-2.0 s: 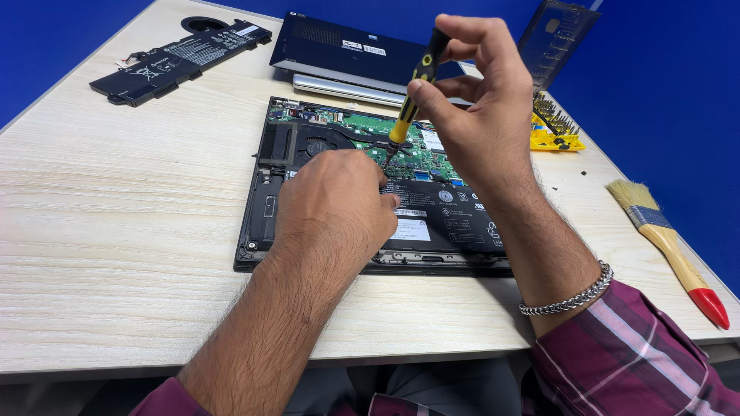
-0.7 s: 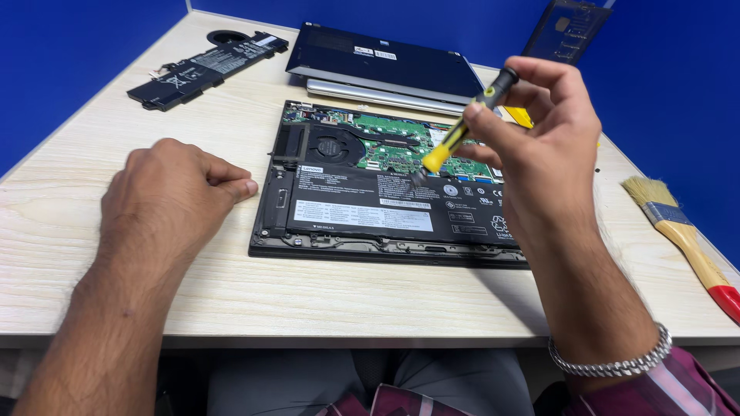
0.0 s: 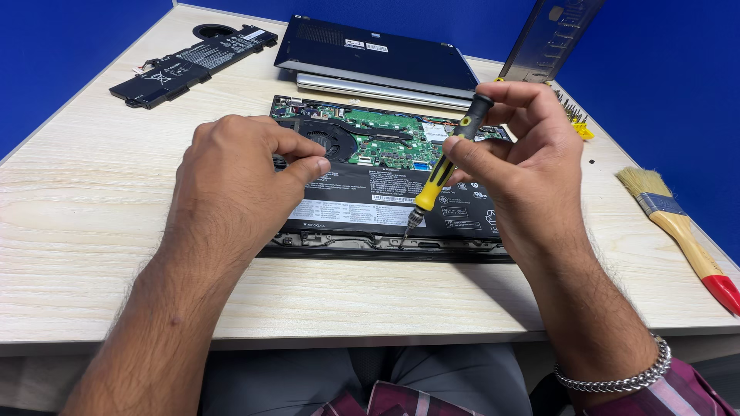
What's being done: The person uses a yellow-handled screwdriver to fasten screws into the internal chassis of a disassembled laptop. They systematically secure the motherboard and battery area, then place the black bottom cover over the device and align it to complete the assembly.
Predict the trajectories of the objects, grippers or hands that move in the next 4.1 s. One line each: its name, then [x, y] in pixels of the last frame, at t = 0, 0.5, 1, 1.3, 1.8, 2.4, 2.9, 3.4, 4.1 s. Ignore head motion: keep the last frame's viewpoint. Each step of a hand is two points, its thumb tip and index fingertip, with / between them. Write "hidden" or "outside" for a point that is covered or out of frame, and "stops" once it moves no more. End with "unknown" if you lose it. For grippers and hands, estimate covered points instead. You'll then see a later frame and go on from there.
yellow and black screwdriver: [449, 162] [468, 129] [487, 100] [479, 99] [482, 95] [489, 77] [468, 79] [466, 79] [420, 84]
tiny metal screw: [404, 244] [403, 183] [402, 126] [382, 132] [386, 137] [396, 129] [387, 137] [391, 141] hidden
left hand: [317, 167]/[313, 165] [407, 205]/[397, 182] [387, 140]/[394, 126] [381, 137]/[386, 124] [381, 143]/[387, 131] [364, 124]/[357, 103] [384, 146]/[380, 138] [383, 150]/[382, 150] [390, 201]/[368, 184]
right hand: [453, 141]/[479, 93] [491, 99]/[516, 78] [525, 83]/[561, 62] [512, 82]/[556, 59] [506, 77]/[563, 46] [512, 52]/[570, 22] [488, 49]/[539, 13] [485, 49]/[534, 12] [425, 66]/[452, 16]

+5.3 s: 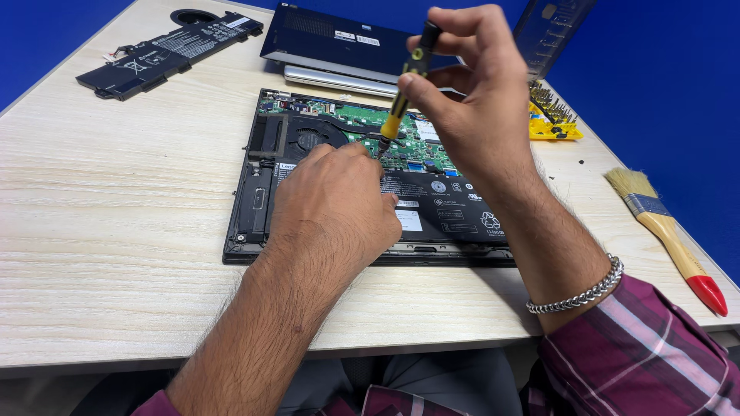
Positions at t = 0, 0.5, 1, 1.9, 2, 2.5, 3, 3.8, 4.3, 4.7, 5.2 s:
yellow and black screwdriver: [407, 90] [393, 87] [402, 92] [396, 84] [394, 87] [392, 93] [389, 94] [461, 85] [440, 98] stops
left hand: [388, 209]/[362, 192] [391, 206]/[364, 189] [389, 208]/[365, 189] [387, 206]/[363, 190] [390, 206]/[366, 190] [389, 210]/[365, 193] [391, 209]/[367, 189] [240, 149]/[235, 146] [234, 146]/[234, 146] [235, 147]/[230, 138] [239, 146]/[245, 146]
right hand: [411, 74]/[438, 24] [394, 52]/[407, 20] [390, 57]/[427, 34] [409, 46]/[417, 24] [392, 44]/[407, 21] [398, 47]/[406, 29] [388, 57]/[400, 23] [494, 47]/[520, 21] [474, 56]/[497, 35] [471, 53]/[493, 31] [466, 55]/[491, 34]

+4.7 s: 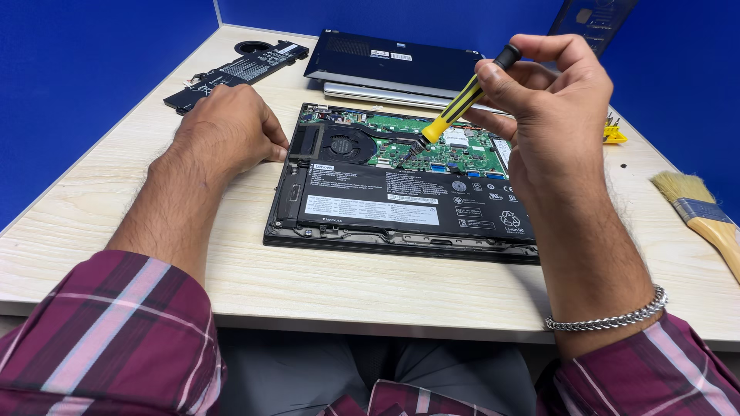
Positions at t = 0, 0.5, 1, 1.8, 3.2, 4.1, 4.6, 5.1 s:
yellow and black screwdriver: [460, 105] [459, 107] [444, 105] [442, 105] [472, 114] [405, 128] [344, 141] [346, 146]
tiny metal screw: hidden hidden hidden hidden [372, 150] [354, 214] [332, 228] [332, 232]
left hand: [284, 158]/[280, 150] [287, 157]/[292, 157] [293, 160]/[293, 150] [330, 153]/[330, 160] [366, 144]/[372, 163] [334, 187]/[340, 179] [340, 209]/[340, 208] [341, 211]/[338, 207]
right hand: [491, 66]/[512, 46] [486, 69]/[511, 49] [472, 69]/[494, 49] [477, 74]/[504, 61] [524, 84]/[564, 69] [432, 73]/[447, 34] [342, 95]/[353, 53] [343, 101]/[354, 53]

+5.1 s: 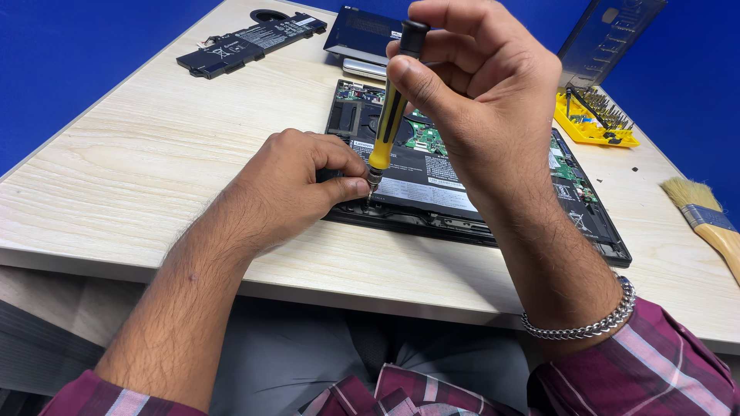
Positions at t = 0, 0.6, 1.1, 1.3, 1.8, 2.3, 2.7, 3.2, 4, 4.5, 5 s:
yellow and black screwdriver: [392, 112] [392, 121] [384, 123] [386, 121] [385, 125] [393, 125] [380, 125] [380, 130] [709, 171] [705, 185] [662, 153]
tiny metal screw: [368, 202] [369, 206] [365, 209] [370, 210] [383, 214] [377, 211] [372, 208] [368, 209] hidden hidden hidden
left hand: [370, 185]/[365, 181] [369, 187]/[372, 178] [380, 167]/[377, 159] [382, 173]/[375, 153] [387, 162]/[381, 136] [404, 179]/[389, 159] [379, 179]/[376, 146] [351, 178]/[359, 168] [488, 193]/[477, 189] [523, 200]/[512, 196] [564, 185]/[535, 160]
right hand: [398, 62]/[415, 10] [384, 76]/[420, 42] [379, 83]/[414, 62] [386, 73]/[409, 50] [377, 76]/[397, 52] [373, 81]/[422, 63] [376, 82]/[404, 64] [380, 80]/[403, 66] outside outside outside

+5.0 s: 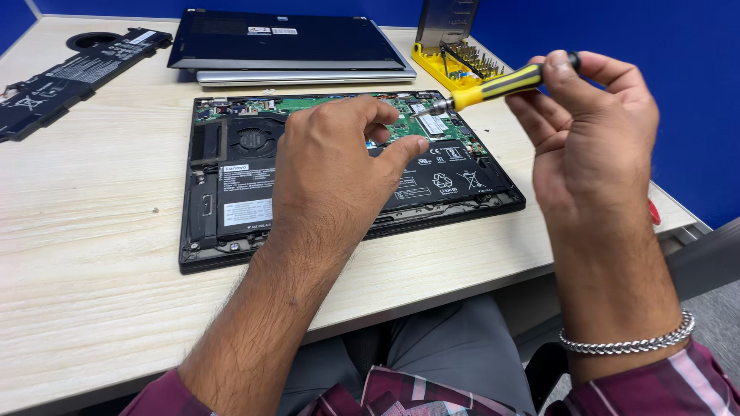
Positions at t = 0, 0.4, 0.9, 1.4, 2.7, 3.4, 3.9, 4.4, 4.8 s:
yellow and black screwdriver: [497, 88] [444, 92] [349, 107] [328, 154] [336, 154] [342, 155] stops
left hand: [418, 142]/[389, 124] [358, 127]/[353, 123] [253, 122]/[266, 127] [248, 112]/[263, 120] [266, 115]/[275, 117] [270, 120]/[279, 124] [272, 123]/[280, 126] stops
right hand: [559, 55]/[576, 55] [502, 57]/[512, 61] [412, 90]/[404, 87] [520, 171]/[517, 159] [522, 148]/[527, 146] [526, 153]/[532, 145] [522, 135]/[536, 118] [525, 130]/[542, 117] [529, 145]/[541, 135]

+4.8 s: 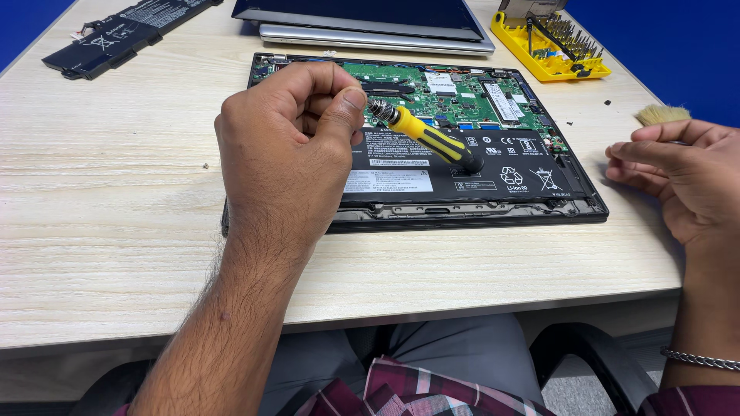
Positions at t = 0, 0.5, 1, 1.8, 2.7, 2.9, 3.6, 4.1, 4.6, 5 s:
yellow and black screwdriver: [424, 134] [425, 133] [437, 123] [468, 106] [469, 116] [471, 113] [485, 99] [485, 97] [486, 98] [484, 103]
tiny silver screw: hidden hidden hidden [367, 92] [376, 100] [378, 96] hidden hidden [363, 63] [370, 74]
left hand: [354, 91]/[359, 94] [353, 90]/[358, 97] [355, 85]/[361, 86] [363, 98]/[363, 83] [366, 102]/[369, 87] [367, 97]/[370, 86] [293, 53]/[324, 67] [332, 67]/[345, 58] [359, 79]/[351, 41] [364, 86]/[362, 55]
right hand: [622, 141]/[640, 131] [620, 118]/[622, 112] [454, 149]/[454, 111] [507, 115]/[503, 101] [509, 116]/[498, 109] [512, 110]/[498, 111] [531, 92]/[512, 94] [531, 92]/[514, 92] [537, 94]/[517, 100] [531, 100]/[516, 100]

